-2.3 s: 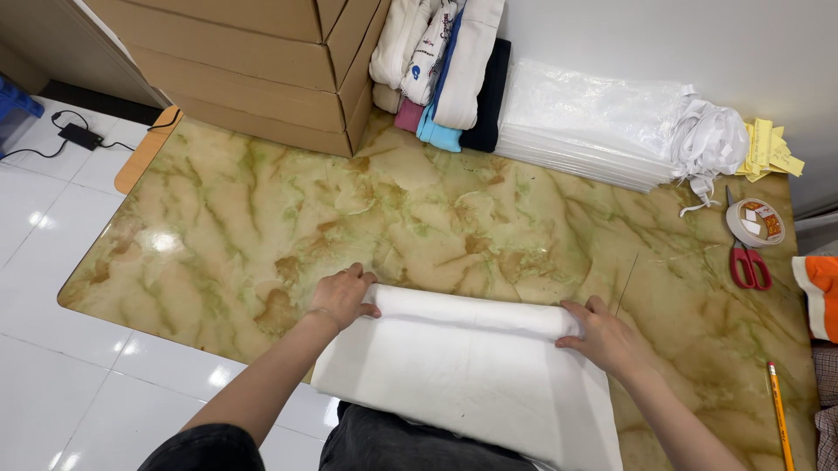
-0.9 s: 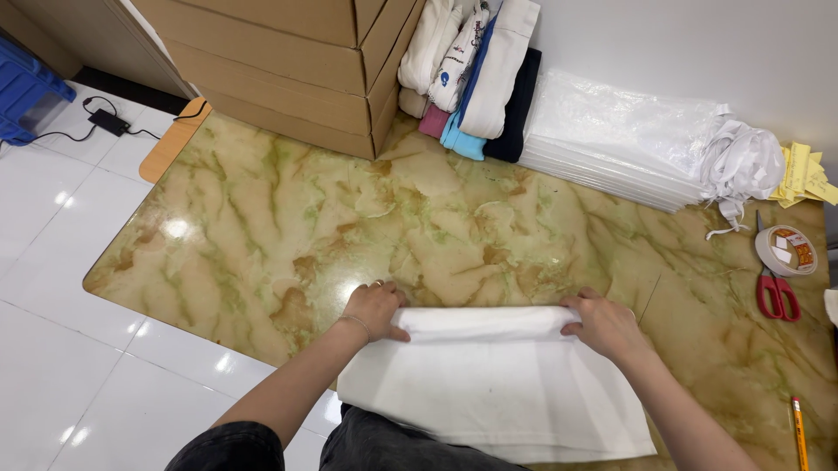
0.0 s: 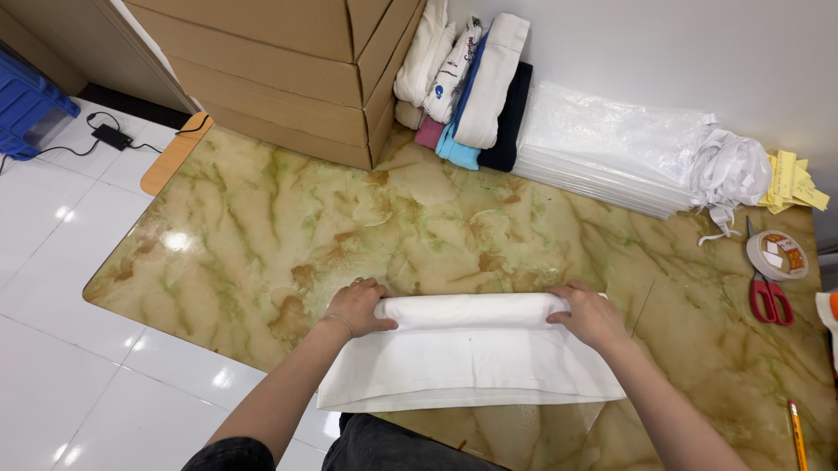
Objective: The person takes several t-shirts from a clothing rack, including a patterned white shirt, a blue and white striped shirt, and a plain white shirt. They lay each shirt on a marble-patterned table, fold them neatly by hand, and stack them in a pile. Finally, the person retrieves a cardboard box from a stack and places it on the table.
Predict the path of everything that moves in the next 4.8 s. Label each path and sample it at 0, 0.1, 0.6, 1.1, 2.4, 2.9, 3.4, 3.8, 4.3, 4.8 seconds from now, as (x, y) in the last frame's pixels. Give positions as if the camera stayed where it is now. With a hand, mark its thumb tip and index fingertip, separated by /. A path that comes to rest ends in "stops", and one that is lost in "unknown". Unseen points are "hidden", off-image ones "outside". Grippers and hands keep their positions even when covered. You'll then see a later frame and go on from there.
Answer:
plain white t-shirt: (471, 343) (470, 343) (463, 353) (464, 335) (560, 325) (553, 319) (494, 204) (458, 19) (431, 25) (432, 28)
left hand: (395, 324)/(385, 298) (394, 332)/(386, 305) (403, 356)/(385, 316) (406, 353)/(387, 331) (563, 343)/(547, 330) (556, 326)/(534, 304) (486, 209)/(484, 193) (410, 126)/(405, 121) (417, 189)/(422, 189) (351, 140)/(358, 133)
right hand: (551, 319)/(552, 294) (551, 329)/(553, 302) (554, 354)/(550, 318) (546, 338)/(557, 324) (521, 344)/(516, 340) (576, 328)/(559, 332) (492, 189)/(489, 195) outside/(466, 26) (429, 35)/(458, 40) (498, 94)/(488, 96)

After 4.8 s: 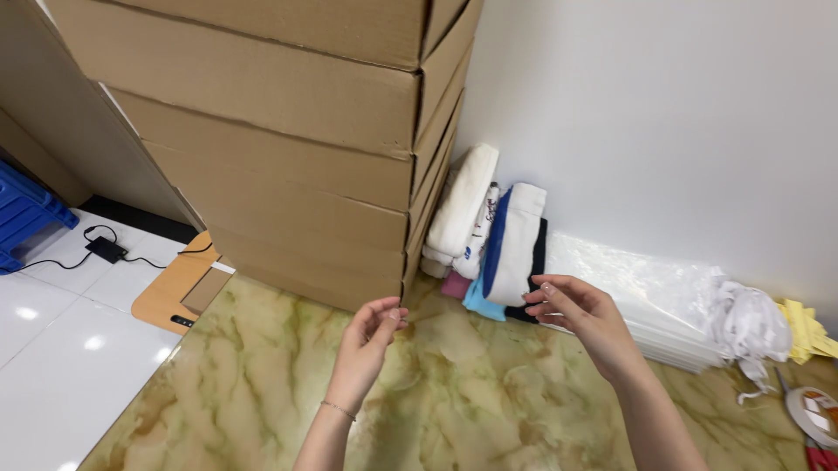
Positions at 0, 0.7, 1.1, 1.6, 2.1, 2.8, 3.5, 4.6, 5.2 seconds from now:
flat brown cardboard box: hidden hidden hidden outside outside hidden outside (308, 467) outside
left hand: (394, 315)/(397, 303) (418, 384)/(419, 357) (385, 398)/(386, 366) (120, 296)/(119, 256) outside unknown
right hand: (545, 287)/(531, 281) (704, 345)/(667, 331) (670, 343)/(634, 330) (473, 222)/(456, 213) outside unknown

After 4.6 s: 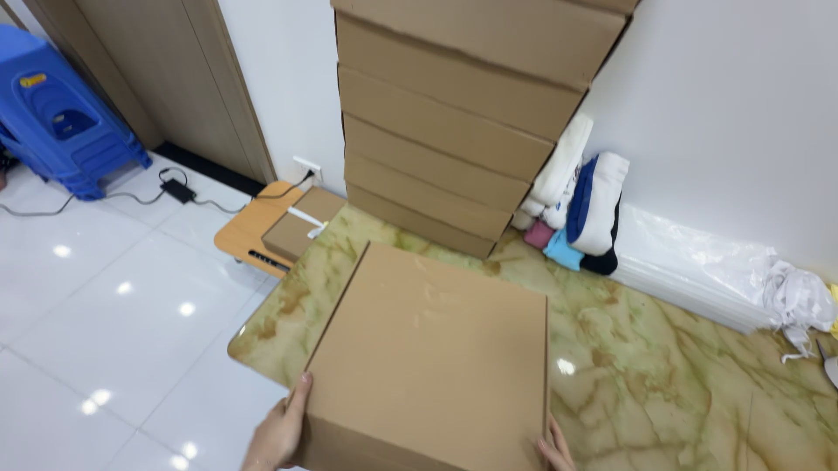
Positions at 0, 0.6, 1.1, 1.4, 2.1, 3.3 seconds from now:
flat brown cardboard box: (432, 360) (409, 361) (417, 278) (430, 256) stops
left hand: (306, 376)/(302, 404) (257, 256)/(273, 286) (350, 144)/(353, 133) (380, 217)/(387, 208) (570, 353)/(569, 347) (560, 324)/(559, 321)
right hand: (539, 435)/(544, 416) (519, 395)/(525, 373) (543, 376)/(554, 353) (582, 349)/(588, 335) (619, 266)/(611, 278) (658, 283)/(661, 271)

